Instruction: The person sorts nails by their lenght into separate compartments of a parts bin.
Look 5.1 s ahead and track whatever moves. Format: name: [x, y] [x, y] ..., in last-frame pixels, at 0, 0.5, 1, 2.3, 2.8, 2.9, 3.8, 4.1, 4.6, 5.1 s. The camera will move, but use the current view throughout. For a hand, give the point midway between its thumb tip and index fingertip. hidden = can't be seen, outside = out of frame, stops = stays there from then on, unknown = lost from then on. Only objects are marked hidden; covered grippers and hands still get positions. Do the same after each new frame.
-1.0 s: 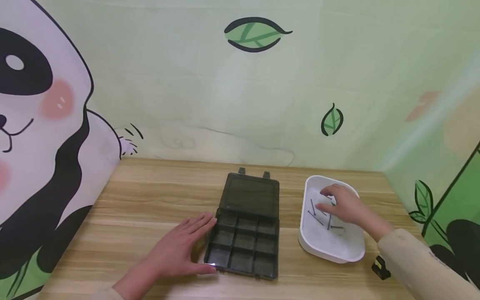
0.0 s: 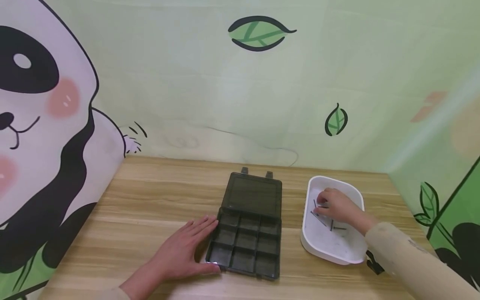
long metal nail: [316, 207] [315, 206] [312, 207] [314, 199] [302, 191] [296, 193] hidden hidden hidden hidden
right hand: [306, 204] [306, 204] [306, 206] [309, 198] [299, 191] [294, 193] [259, 207] [251, 210] stops

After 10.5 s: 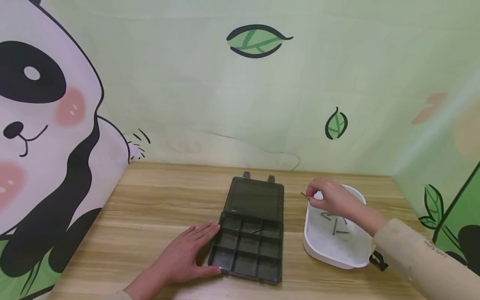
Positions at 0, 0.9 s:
right hand: [301, 195] [254, 209]

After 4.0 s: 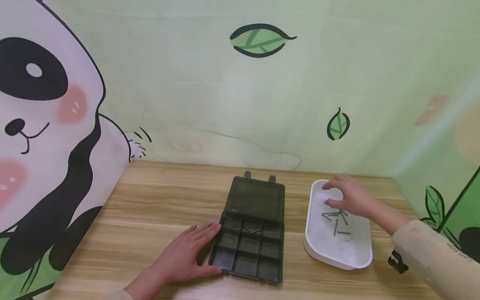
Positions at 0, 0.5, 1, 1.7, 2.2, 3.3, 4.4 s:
short metal nail: hidden [332, 200] [332, 200] [333, 201] [330, 206] [316, 192] [273, 221]
right hand: [314, 193] [318, 195] [319, 199] [321, 202] [321, 204] [309, 192] [272, 216]

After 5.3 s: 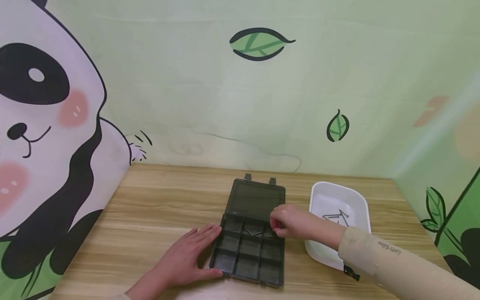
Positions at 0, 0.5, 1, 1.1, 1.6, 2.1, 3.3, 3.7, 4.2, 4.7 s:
right hand: [270, 222] [277, 215] [297, 200] [300, 198] [310, 196] [317, 199] [320, 208] stops

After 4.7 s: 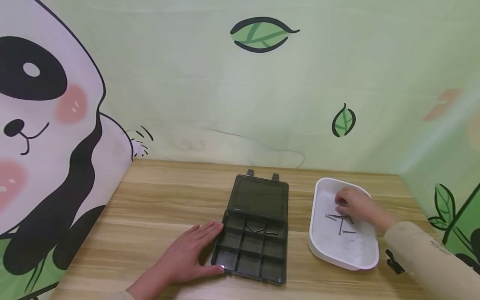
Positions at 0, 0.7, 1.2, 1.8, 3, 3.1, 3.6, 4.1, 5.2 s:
long metal nail: [337, 216] [337, 216] [337, 216] [335, 217] [330, 210] [329, 210] [329, 194] [294, 201] [252, 218]
right hand: [326, 202] [325, 206] [325, 207] [326, 207] [324, 207] [324, 207] [322, 195] [292, 199] [257, 213]

